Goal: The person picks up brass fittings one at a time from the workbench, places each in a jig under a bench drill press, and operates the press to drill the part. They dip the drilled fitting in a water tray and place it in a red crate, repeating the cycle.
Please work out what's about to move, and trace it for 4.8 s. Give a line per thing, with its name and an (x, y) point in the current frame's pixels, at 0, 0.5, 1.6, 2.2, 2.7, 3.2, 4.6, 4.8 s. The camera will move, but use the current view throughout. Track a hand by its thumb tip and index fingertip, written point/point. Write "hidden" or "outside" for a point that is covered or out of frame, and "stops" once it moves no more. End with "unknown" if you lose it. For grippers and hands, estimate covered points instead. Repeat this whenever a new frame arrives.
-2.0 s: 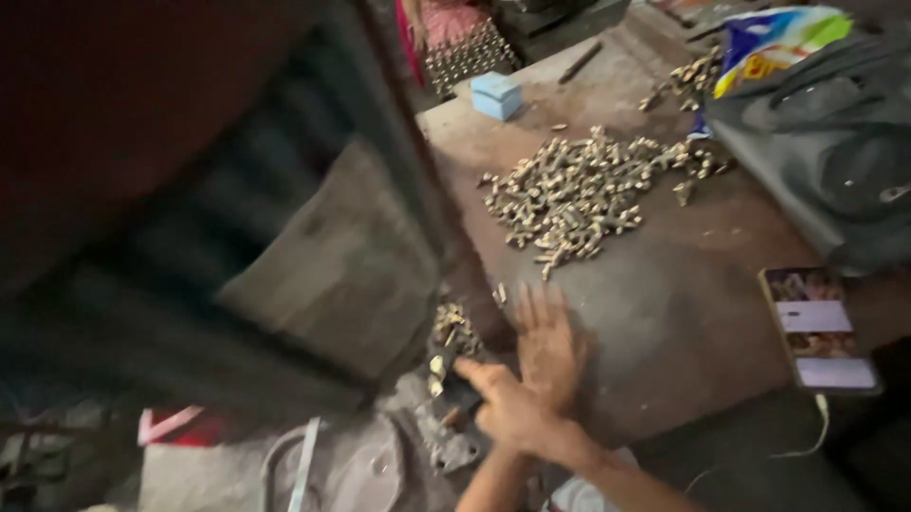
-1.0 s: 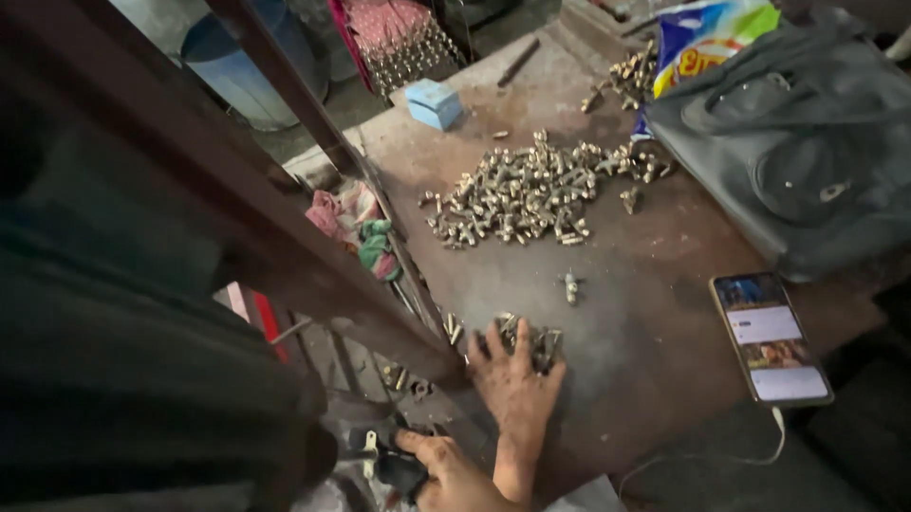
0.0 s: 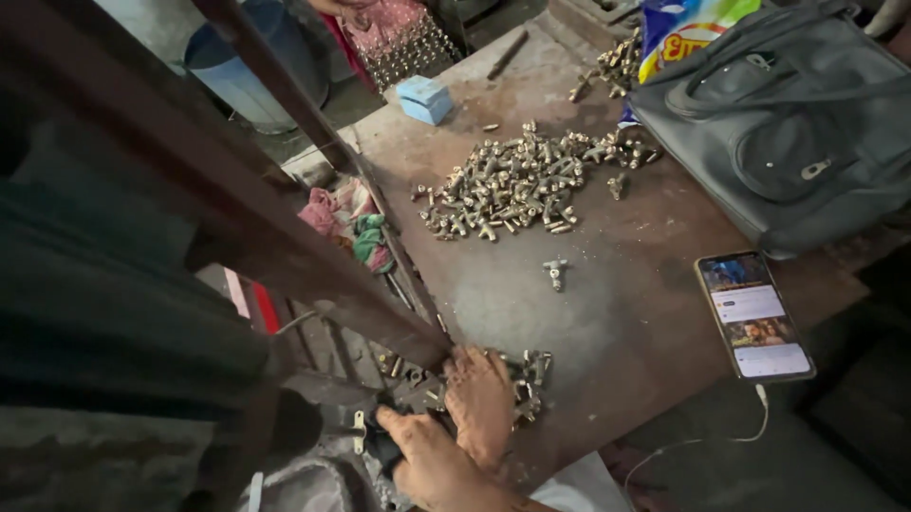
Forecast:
black hand-held jig: (383, 442) (378, 437) (396, 419) (400, 420) (407, 414) (397, 437) (395, 422) (406, 422)
brass tee fitting: (359, 431) (356, 430) (367, 419) (363, 401) (379, 392) (372, 416) (370, 406) (379, 400)
brass tee fitting: (555, 272) (543, 292) hidden hidden hidden outside outside outside
left hand: (499, 350)/(480, 352) (549, 306)/(543, 297) (436, 488)/(411, 445) (492, 500)/(482, 477) outside outside outside/(356, 497) outside/(327, 492)
right hand: (407, 460)/(384, 412) (401, 451)/(377, 417) (383, 441)/(359, 432) (402, 435)/(380, 426) (425, 432)/(406, 399) (406, 458)/(379, 435) (413, 437)/(388, 406) (413, 428)/(393, 415)

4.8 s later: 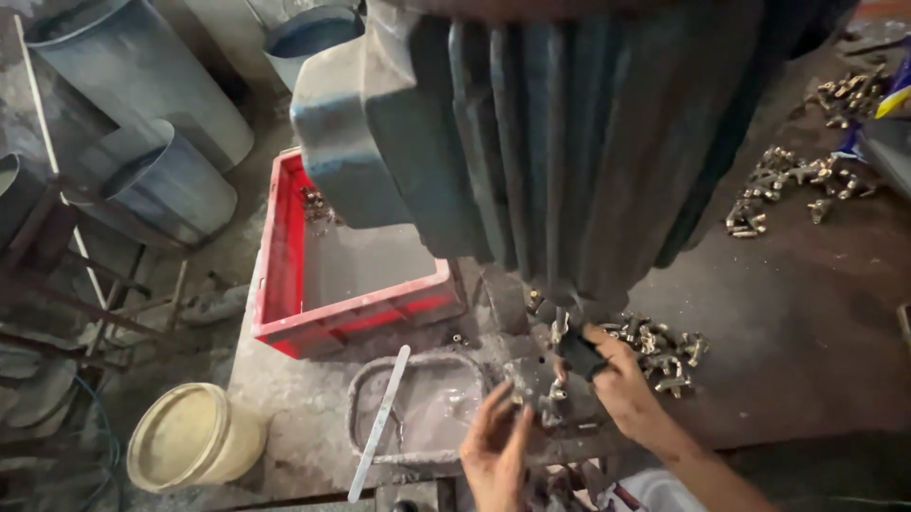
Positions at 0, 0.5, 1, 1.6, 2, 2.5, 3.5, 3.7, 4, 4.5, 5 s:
black hand-held jig: (581, 354) (582, 376) (568, 384) (581, 353) (576, 347) (581, 327) (589, 334) (586, 329) (587, 327) (589, 335) (582, 341)
brass tee fitting: (559, 327) (557, 358) (383, 254) hidden hidden hidden hidden hidden hidden hidden hidden
brass tee fitting: (514, 402) hidden hidden (568, 323) (562, 321) (556, 319) (562, 328) (558, 318) stops
brass tee fitting: hidden hidden hidden hidden hidden (631, 398) hidden hidden hidden (466, 401) (447, 374)
left hand: (527, 410)/(506, 382) (522, 384)/(528, 355) (449, 385)/(452, 365) (565, 345)/(556, 322) (617, 364)/(613, 359) (633, 409)/(631, 404) (578, 403)/(578, 370) (619, 366)/(617, 355) (628, 382)/(620, 362) (478, 403)/(478, 389) (459, 372)/(457, 359)
right hand: (588, 362)/(568, 345) (596, 394)/(572, 363) (609, 411)/(573, 388) (591, 369)/(583, 338) (584, 361)/(577, 331) (581, 336)/(563, 327) (590, 343)/(562, 323) (590, 339)/(563, 310) (598, 343)/(565, 310) (598, 356)/(585, 323) (586, 363)/(560, 339)

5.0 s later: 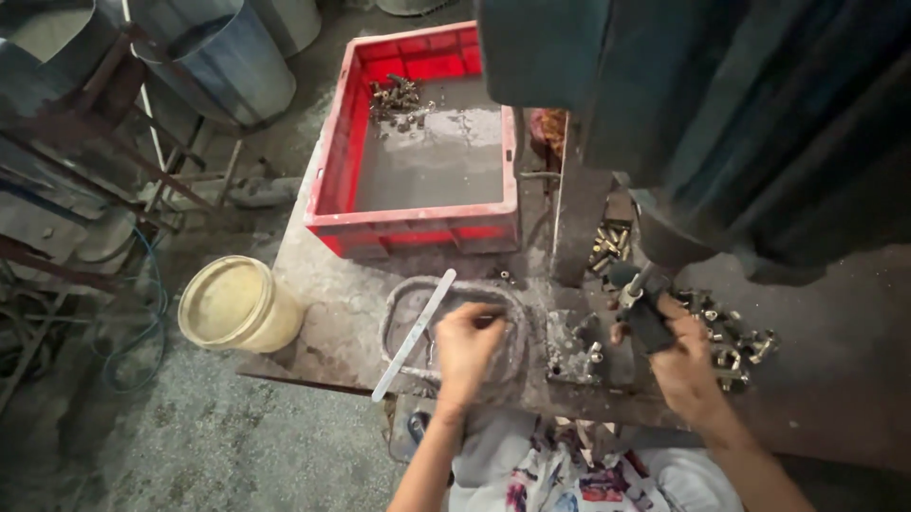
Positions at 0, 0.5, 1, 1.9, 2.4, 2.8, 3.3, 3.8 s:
black hand-held jig: (648, 321) (635, 325) (636, 325) (635, 326) (632, 338) (635, 431) (623, 338) (626, 328)
brass tee fitting: (632, 292) (619, 295) (622, 293) (620, 298) (609, 316) hidden hidden hidden
brass tee fitting: (487, 319) (558, 396) (556, 386) (564, 365) (582, 348) (598, 333) (620, 314) hidden
left hand: (500, 320)/(500, 306) (564, 405)/(559, 396) (573, 386)/(565, 374) (572, 373)/(555, 345) (577, 347)/(589, 320) (550, 417)/(557, 406) (623, 344)/(616, 307) (660, 387)/(661, 362)
right hand: (645, 345)/(622, 314) (637, 338)/(616, 317) (638, 342)/(618, 318) (637, 339)/(617, 321) (642, 359)/(629, 332) (658, 433)/(620, 399) (634, 357)/(627, 316) (640, 345)/(640, 312)

